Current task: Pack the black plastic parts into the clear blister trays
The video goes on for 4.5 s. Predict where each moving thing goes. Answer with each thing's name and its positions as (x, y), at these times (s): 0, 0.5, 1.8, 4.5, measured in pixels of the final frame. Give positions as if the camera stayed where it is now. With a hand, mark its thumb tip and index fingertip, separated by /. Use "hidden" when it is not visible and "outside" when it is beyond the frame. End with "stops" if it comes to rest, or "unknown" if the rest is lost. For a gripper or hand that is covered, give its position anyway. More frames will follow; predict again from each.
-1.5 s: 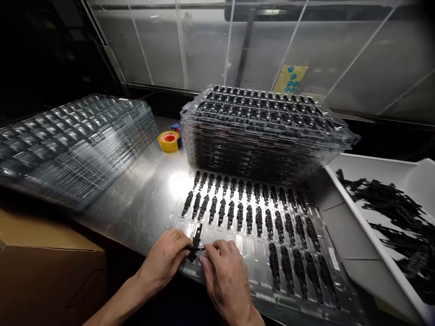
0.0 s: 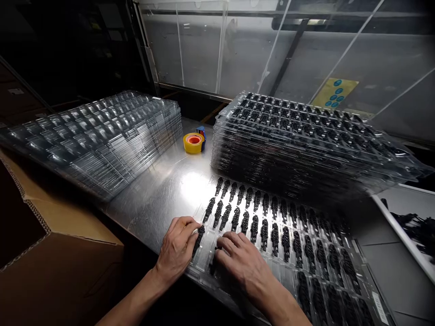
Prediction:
black plastic part: (215, 257) (206, 249) (205, 242) (205, 245)
left hand: (193, 232)/(202, 226) (191, 237)/(200, 234) (196, 243)/(204, 235) outside/(329, 268)
right hand: (221, 257)/(218, 259) (214, 245)/(213, 251) (210, 255)/(205, 244) (407, 324)/(390, 305)

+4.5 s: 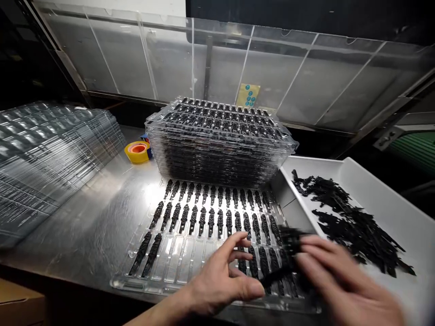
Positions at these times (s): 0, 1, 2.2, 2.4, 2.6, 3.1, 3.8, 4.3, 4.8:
small bunch of black plastic parts: (291, 254) (189, 246) (102, 250) (105, 250) (108, 250) (109, 251) (112, 251) (114, 254) (146, 261)
black plastic part: hidden (204, 249) (161, 261) (165, 255) stops
black plastic part: hidden hidden (188, 216) (188, 219) (191, 222) (192, 222) (164, 253) (167, 259) (167, 257)
left hand: (257, 286)/(246, 236) (201, 235)/(198, 233) (118, 239)/(120, 239) (121, 240)/(124, 240) (123, 241)/(127, 240) (124, 241)/(126, 240) (127, 242)/(129, 240) (131, 245)/(132, 243) (162, 254)/(160, 252)
right hand: (281, 257)/(276, 247) (217, 252)/(213, 246) (165, 245)/(161, 245) (188, 217)/(193, 218) (194, 210)/(201, 214) (197, 209)/(201, 216) (177, 259)/(166, 256) (177, 263)/(170, 255) (181, 259)/(178, 258)

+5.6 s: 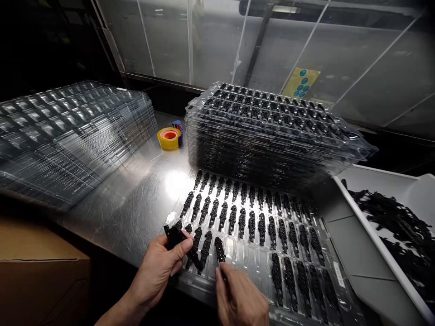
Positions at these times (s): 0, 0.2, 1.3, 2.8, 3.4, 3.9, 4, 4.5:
small bunch of black plastic parts: (179, 243) (178, 241) (201, 251) hidden hidden hidden hidden hidden
black plastic part: hidden hidden (229, 261) (245, 256) (245, 256) (245, 256) (245, 256) hidden
black plastic part: hidden hidden hidden (244, 264) (243, 254) hidden hidden hidden
black plastic part: hidden hidden hidden (236, 243) (255, 260) (268, 276) (270, 279) hidden
left hand: (194, 238)/(191, 241) (192, 237)/(190, 238) (213, 253)/(212, 259) (230, 251)/(235, 249) (263, 290)/(265, 283) (268, 266)/(277, 254) (268, 266)/(273, 249) (267, 283)/(282, 279)
right hand: (221, 274)/(217, 266) (213, 276)/(214, 264) (236, 240)/(232, 246) (254, 292)/(243, 279) (287, 313)/(283, 300) (275, 307)/(272, 295) (280, 304)/(275, 294) (288, 302)/(275, 294)

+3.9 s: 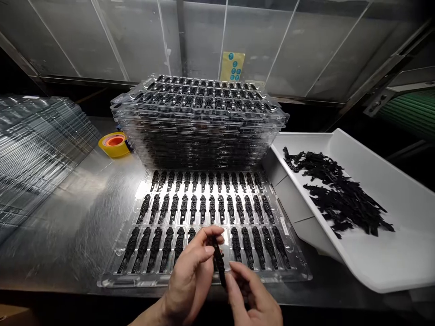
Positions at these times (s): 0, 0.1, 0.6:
left hand: (210, 243)/(221, 230) (213, 243)/(220, 225) (218, 258)/(230, 249)
right hand: (227, 275)/(227, 266) (232, 271)/(231, 264) (236, 268)/(229, 265)

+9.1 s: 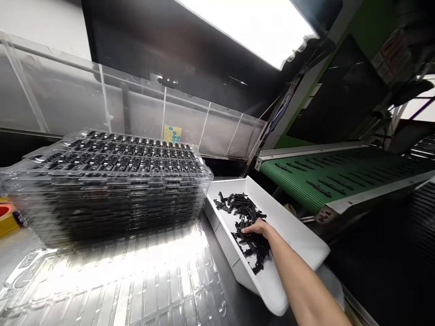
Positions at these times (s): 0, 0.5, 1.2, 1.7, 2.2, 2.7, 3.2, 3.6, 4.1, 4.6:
large bunch of black plastic parts: hidden (263, 227) outside outside stops
black plastic part: hidden hidden hidden hidden (15, 325) outside outside (12, 292) stops
black plastic part: hidden hidden hidden hidden (44, 277) (29, 278) (16, 289) (24, 284) stops
black plastic part: hidden hidden hidden hidden hidden outside outside outside (31, 301) (54, 290)
black plastic part: hidden hidden hidden hidden hidden hidden hidden hidden outside (78, 284)

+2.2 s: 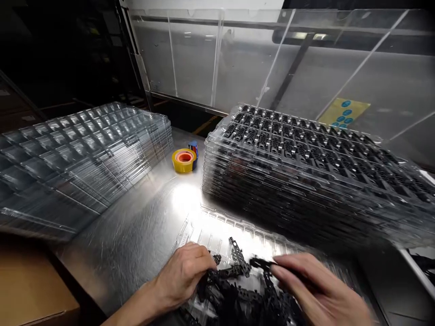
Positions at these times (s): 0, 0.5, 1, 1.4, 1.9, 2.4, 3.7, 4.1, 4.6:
black plastic part: (214, 261) (189, 224) (197, 220) (202, 221) stops
black plastic part: (262, 264) (214, 223) (209, 226) (213, 226) stops
black plastic part: hidden (195, 248) (195, 248) (198, 246) (213, 240) (219, 238) (224, 232) stops
black plastic part: hidden hidden hidden hidden (221, 298) (260, 273) (230, 232) stops
black plastic part: hidden hidden hidden (238, 253) (238, 253) (238, 253) hidden (241, 248) (244, 269)
left hand: (207, 265)/(219, 274) (179, 224)/(183, 225) (192, 234)/(198, 234) (195, 248)/(192, 253) (208, 238)/(208, 243) (208, 229)/(214, 225) (206, 251)/(213, 250) (208, 245)/(214, 245) (224, 246)/(232, 239)
right hand: (262, 257)/(261, 255) (221, 232)/(220, 229) (213, 244)/(213, 230) (215, 276)/(211, 272) (235, 307)/(228, 301) (267, 264)/(258, 255) (232, 234)/(232, 230) (245, 265)/(247, 268) (258, 286)/(255, 287)

